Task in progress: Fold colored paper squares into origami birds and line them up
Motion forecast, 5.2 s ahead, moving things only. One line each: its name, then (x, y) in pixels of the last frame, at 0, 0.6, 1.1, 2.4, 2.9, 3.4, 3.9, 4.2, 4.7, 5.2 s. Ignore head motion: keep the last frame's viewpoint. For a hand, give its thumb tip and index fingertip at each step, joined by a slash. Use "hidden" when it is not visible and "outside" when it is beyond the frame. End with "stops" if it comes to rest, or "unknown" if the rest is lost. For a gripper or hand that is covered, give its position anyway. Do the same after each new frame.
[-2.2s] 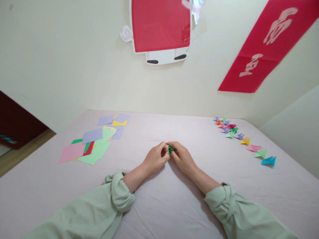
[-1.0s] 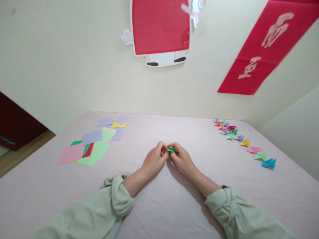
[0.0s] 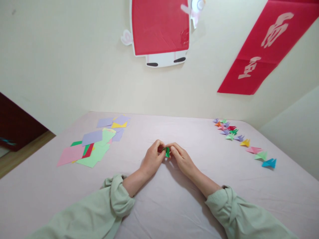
right hand: (171, 148)/(166, 150) (168, 152)/(167, 150) (169, 153)/(169, 152) (171, 154)/(171, 154) (169, 153)/(170, 153) (169, 153)/(170, 153) (172, 150)/(173, 151) (170, 151)/(169, 151) (171, 151)/(169, 151) (172, 149)/(172, 150)

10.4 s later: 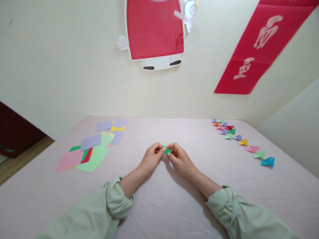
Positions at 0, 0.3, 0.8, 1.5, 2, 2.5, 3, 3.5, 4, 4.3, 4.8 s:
right hand: (167, 153)/(167, 151) (168, 154)/(167, 151) (169, 153)/(168, 151) (169, 152)/(168, 154) (168, 152)/(168, 155) (168, 152)/(168, 154) (169, 151)/(168, 147) (167, 152)/(170, 157) (167, 153)/(170, 158) (169, 151)/(170, 158) (170, 150)/(172, 154)

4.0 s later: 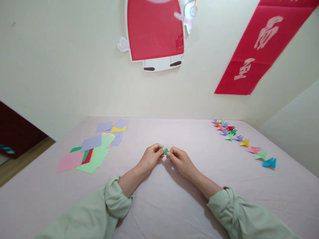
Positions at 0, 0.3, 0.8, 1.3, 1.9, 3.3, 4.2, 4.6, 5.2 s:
left hand: (167, 149)/(165, 152) (168, 149)/(165, 154) (169, 154)/(167, 157) (167, 151)/(164, 153) (168, 150)/(165, 152) (165, 152)/(168, 151) (165, 154)/(166, 153) stops
right hand: (168, 154)/(170, 159) (169, 152)/(171, 159) (170, 150)/(172, 155) (170, 154)/(167, 153) (170, 152)/(169, 155) (171, 154)/(168, 149) stops

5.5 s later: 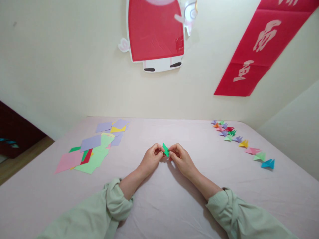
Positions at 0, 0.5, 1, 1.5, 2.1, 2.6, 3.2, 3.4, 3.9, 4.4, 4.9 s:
left hand: (163, 154)/(164, 152) (163, 153)/(163, 152) (163, 153)/(163, 151) (165, 152)/(165, 151) (164, 151)/(165, 150) (164, 151)/(166, 150) (169, 154)/(167, 152) (170, 155)/(167, 152) (165, 154)/(164, 153) (165, 157)/(165, 156) (167, 155)/(168, 157)

